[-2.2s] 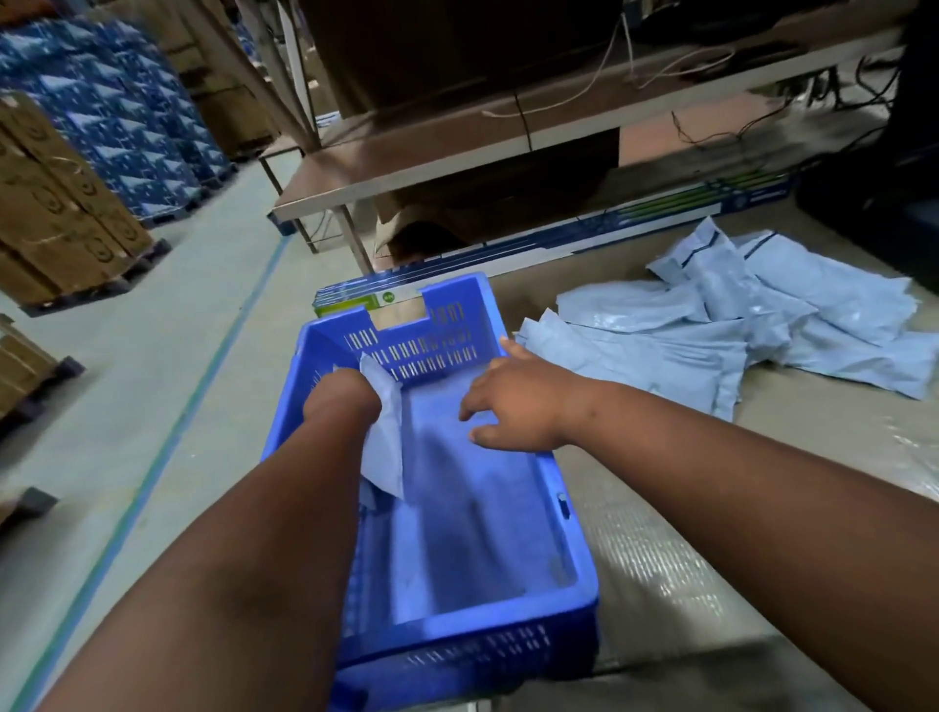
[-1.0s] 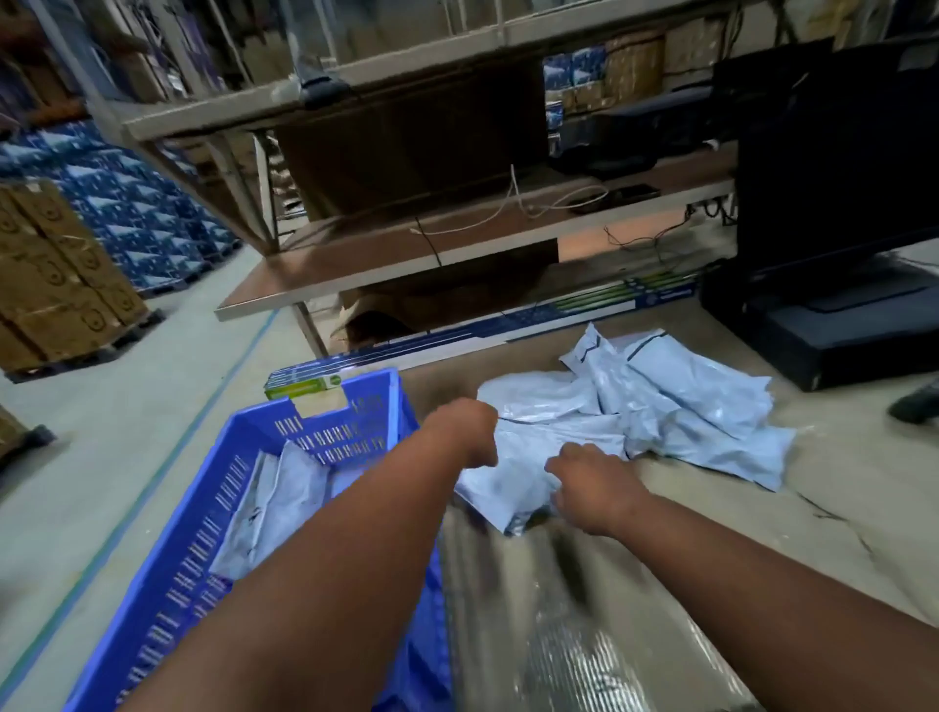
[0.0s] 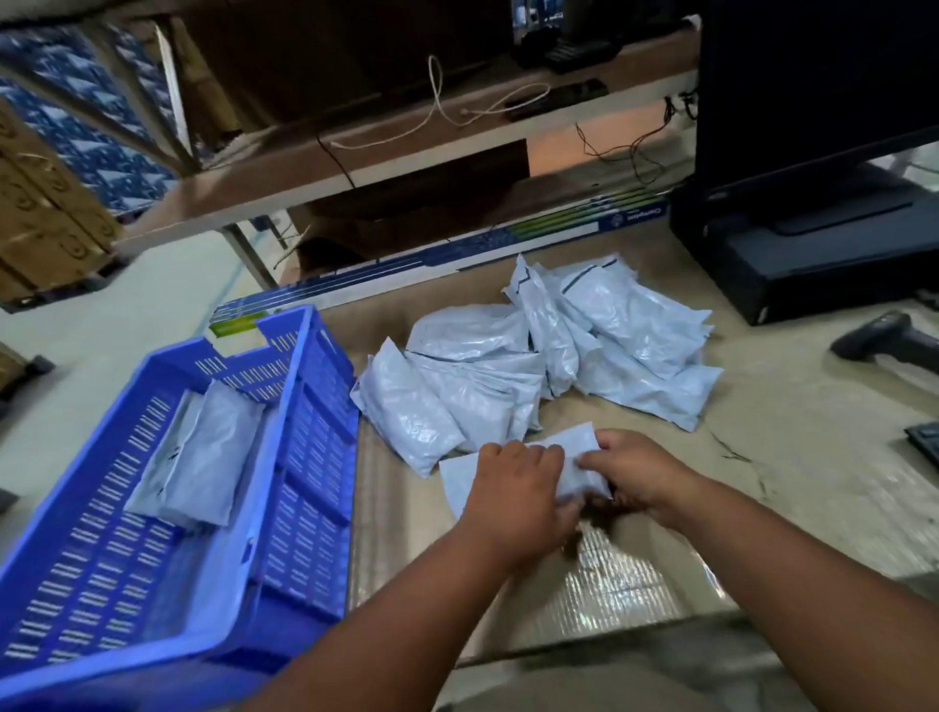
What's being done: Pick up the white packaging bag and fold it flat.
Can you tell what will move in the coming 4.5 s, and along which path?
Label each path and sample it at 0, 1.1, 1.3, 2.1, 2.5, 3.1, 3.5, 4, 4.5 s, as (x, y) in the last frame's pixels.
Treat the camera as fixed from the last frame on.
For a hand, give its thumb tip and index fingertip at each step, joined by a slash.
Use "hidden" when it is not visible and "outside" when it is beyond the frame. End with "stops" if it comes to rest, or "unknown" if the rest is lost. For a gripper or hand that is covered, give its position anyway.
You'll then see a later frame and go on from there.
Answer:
white packaging bag: (524, 468) (573, 524) (574, 527) (567, 518) (564, 525) (564, 523) (575, 529) stops
left hand: (580, 497)/(552, 470) (600, 516)/(584, 477) (601, 513)/(586, 473) (571, 512)/(555, 470) (564, 515)/(551, 475) (555, 523)/(525, 475) (535, 572)/(513, 512) (542, 567)/(516, 515) (604, 551)/(591, 492)
right hand: (578, 462)/(568, 458) (613, 500)/(594, 466) (614, 502)/(599, 460) (577, 503)/(552, 462) (576, 506)/(562, 467) (570, 511)/(560, 463) (552, 570)/(537, 509) (559, 557)/(543, 493) (614, 541)/(605, 485)

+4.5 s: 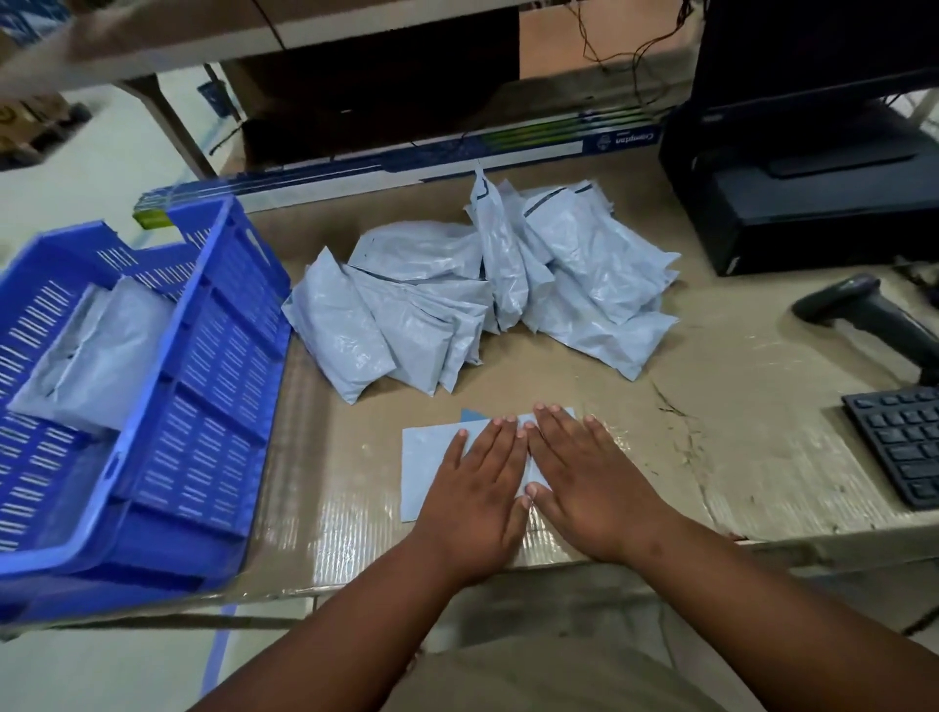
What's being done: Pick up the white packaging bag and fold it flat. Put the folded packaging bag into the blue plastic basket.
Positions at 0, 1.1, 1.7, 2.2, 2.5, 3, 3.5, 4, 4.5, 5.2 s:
white packaging bag: (493, 465) (500, 460) (500, 459) (480, 472) (424, 434) (118, 294) (86, 349) (120, 357) stops
left hand: (522, 492)/(519, 433) (466, 475)/(459, 419) (477, 477)/(449, 411) (490, 467)/(473, 428) (426, 403)/(412, 395) (123, 232)/(115, 230) (64, 306)/(61, 310) (85, 327)/(89, 285) (113, 268)/(102, 277) (306, 367)/(319, 353)
right hand: (534, 483)/(536, 428) (538, 468)/(536, 406) (526, 475)/(535, 415) (534, 491)/(524, 474) (465, 468)/(450, 439) (169, 323)/(156, 285) (101, 335)/(113, 313) (112, 336)/(133, 318) (114, 300)/(137, 294) (366, 369)/(396, 356)

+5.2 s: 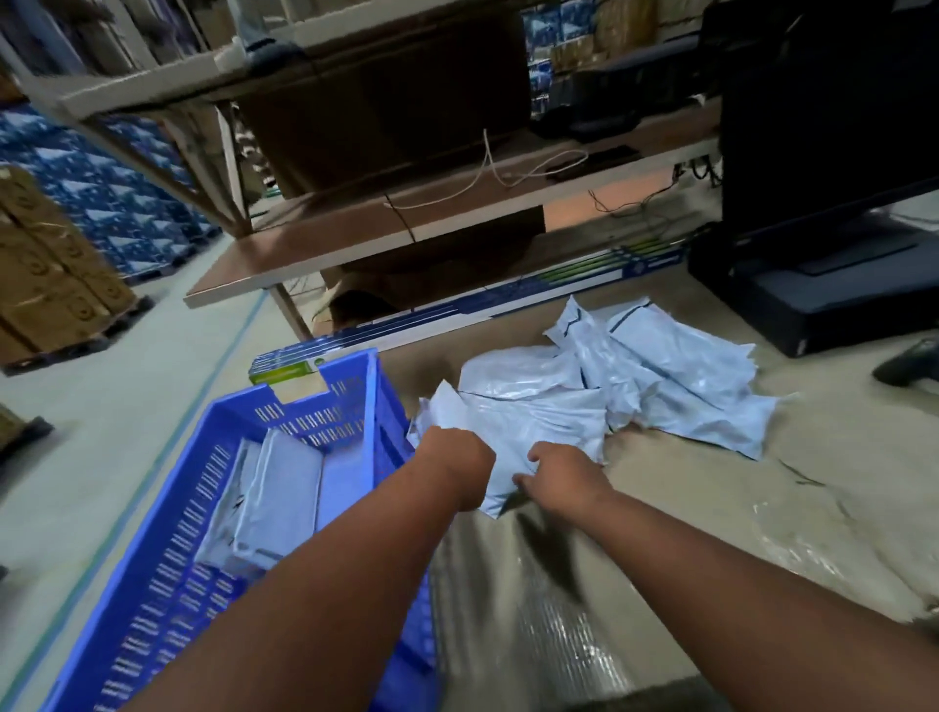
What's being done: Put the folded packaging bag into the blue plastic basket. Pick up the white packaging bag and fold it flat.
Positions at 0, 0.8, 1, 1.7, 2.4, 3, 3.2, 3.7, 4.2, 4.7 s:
white packaging bag: (484, 448) (621, 525) (671, 572) (645, 558) (656, 556) (653, 558) (648, 557) (644, 564) (645, 567) (657, 561)
left hand: (468, 484)/(472, 470) (583, 539)/(566, 525) (652, 592)/(630, 539) (644, 569)/(612, 518) (594, 573)/(573, 529) (596, 572)/(575, 528) (598, 570)/(574, 528) (652, 561)/(627, 515) (653, 561)/(630, 511) (609, 558)/(582, 516)
right hand: (516, 479)/(534, 465) (685, 485)/(662, 484) (729, 517)/(707, 522) (678, 573)/(658, 519) (607, 565)/(592, 524) (611, 563)/(591, 517) (612, 557)/(594, 515) (662, 551)/(653, 508) (661, 549)/(646, 509) (625, 558)/(605, 517)

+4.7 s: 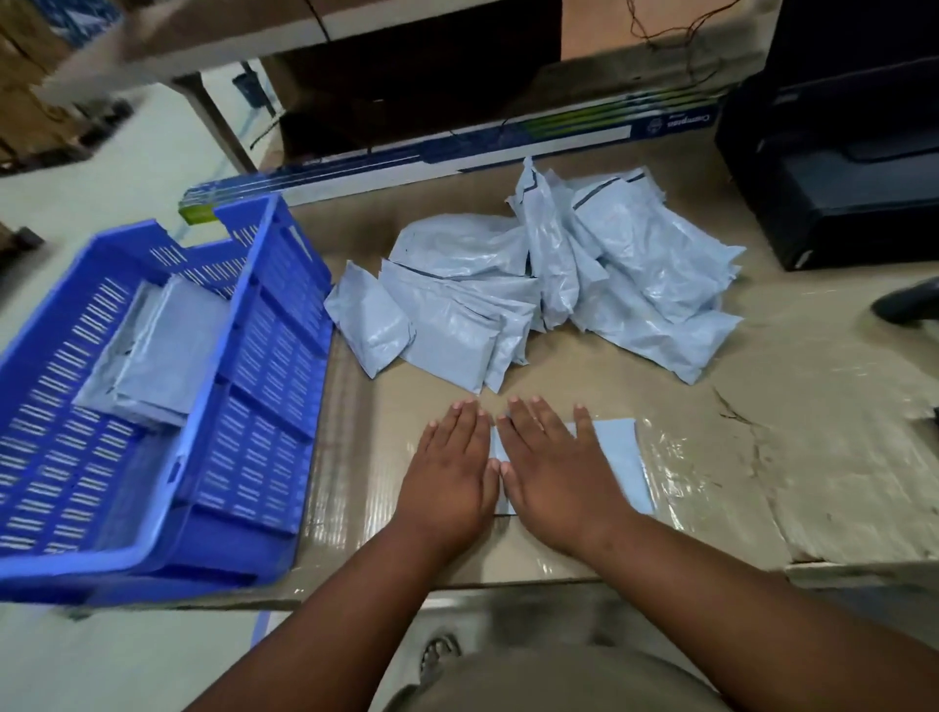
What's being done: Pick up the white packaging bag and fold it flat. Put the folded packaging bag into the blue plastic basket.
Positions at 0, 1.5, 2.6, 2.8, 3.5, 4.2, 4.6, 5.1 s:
white packaging bag: (550, 467) (526, 470) (527, 468) (516, 470) (527, 466) (525, 473) (514, 453) (316, 305)
left hand: (491, 460)/(480, 414) (547, 522)/(522, 442) (508, 491)/(492, 435) (460, 487)/(451, 428) (511, 489)/(501, 433) (508, 492)/(514, 417) (510, 443)/(486, 424) (322, 294)/(290, 286)
right hand: (505, 464)/(503, 419) (554, 521)/(572, 445) (536, 494)/(553, 432) (566, 492)/(588, 423) (522, 496)/(538, 431) (557, 507)/(553, 476) (528, 485)/(520, 471) (360, 350)/(348, 335)

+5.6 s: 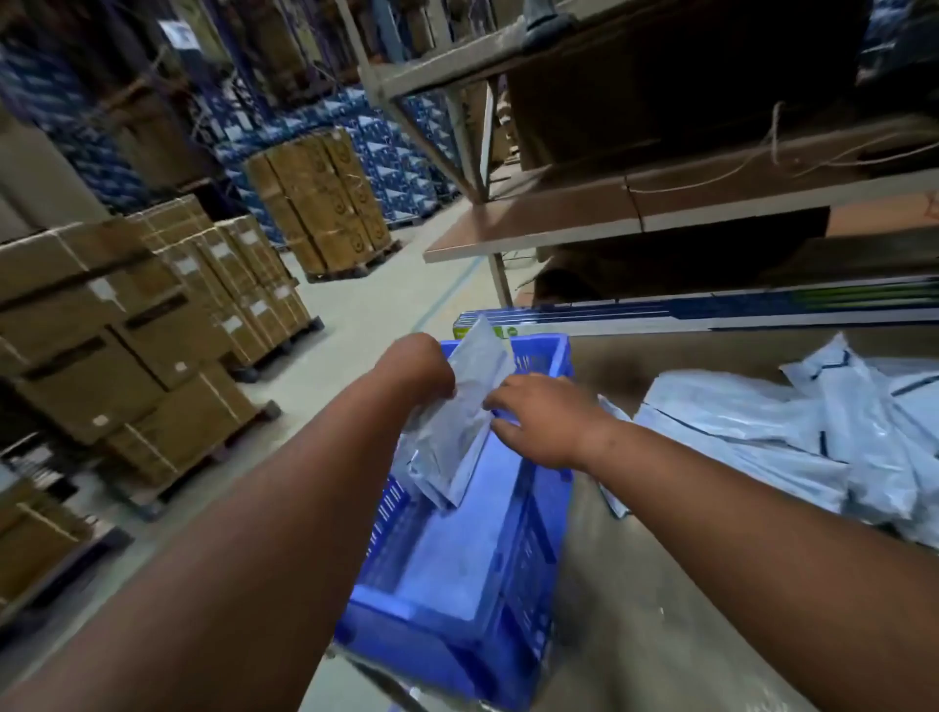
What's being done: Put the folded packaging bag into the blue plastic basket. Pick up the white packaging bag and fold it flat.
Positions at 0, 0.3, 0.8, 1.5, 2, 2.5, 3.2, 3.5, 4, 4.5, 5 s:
white packaging bag: (458, 411) (457, 430) (457, 439) stops
white packaging bag: (616, 455) (616, 455) (616, 455) (616, 455) (613, 447) (718, 561) outside outside (866, 707) outside outside
left hand: (454, 389)/(430, 378) (449, 415)/(441, 405) (446, 420)/(445, 400) (618, 397)/(607, 391) (647, 506)/(639, 484) (864, 640)/(840, 645) outside/(933, 672) outside/(913, 668) outside/(855, 654) outside outside/(930, 655)
right hand: (492, 421)/(486, 408) (495, 425)/(495, 418) (492, 422)/(493, 416) (674, 482)/(670, 474) (768, 600)/(752, 576) (820, 576)/(817, 565) outside/(926, 651) outside/(922, 652) outside outside outside

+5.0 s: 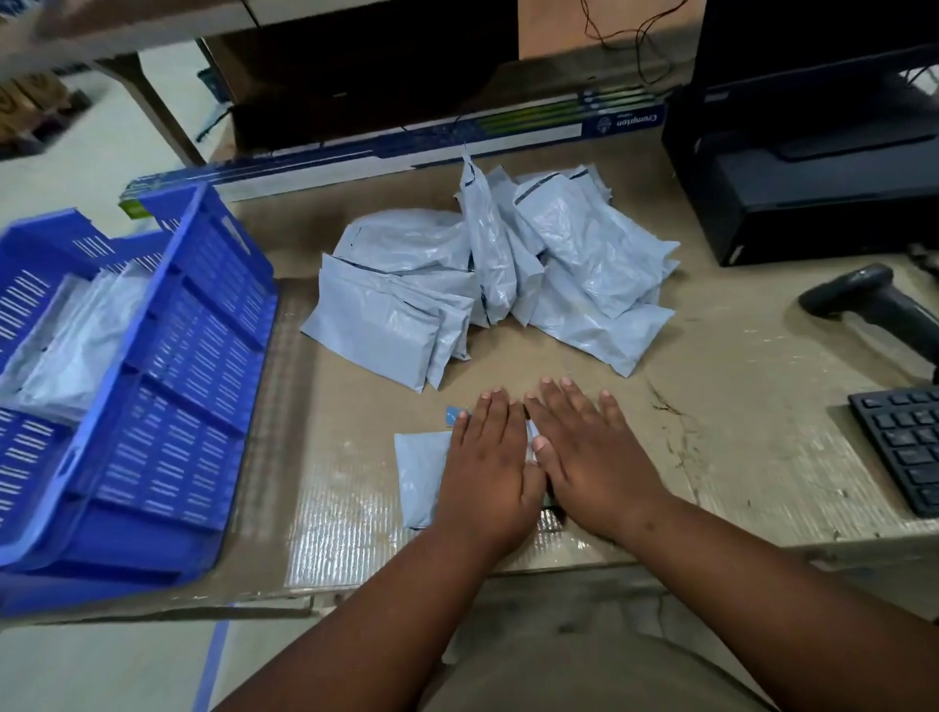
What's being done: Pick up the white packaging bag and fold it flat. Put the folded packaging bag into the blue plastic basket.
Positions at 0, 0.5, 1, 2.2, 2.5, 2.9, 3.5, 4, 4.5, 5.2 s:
white packaging bag: (487, 473) (490, 467) (492, 467) (498, 446) (498, 444) (497, 442) (493, 441) (495, 445) (497, 440) (505, 447)
left hand: (528, 453)/(516, 403) (517, 446)/(508, 399) (496, 457)/(483, 412) (523, 471)/(510, 407) (519, 475)/(508, 409) (472, 484)/(451, 425) (478, 479)/(453, 417) (440, 488)/(402, 427) (488, 460)/(470, 411) (531, 439)/(513, 367)
right hand: (542, 436)/(534, 394) (541, 429)/(531, 382) (511, 446)/(499, 407) (528, 472)/(524, 397) (533, 485)/(525, 403) (490, 483)/(473, 406) (495, 462)/(485, 391) (559, 456)/(571, 386) (510, 466)/(503, 401) (554, 471)/(536, 435)

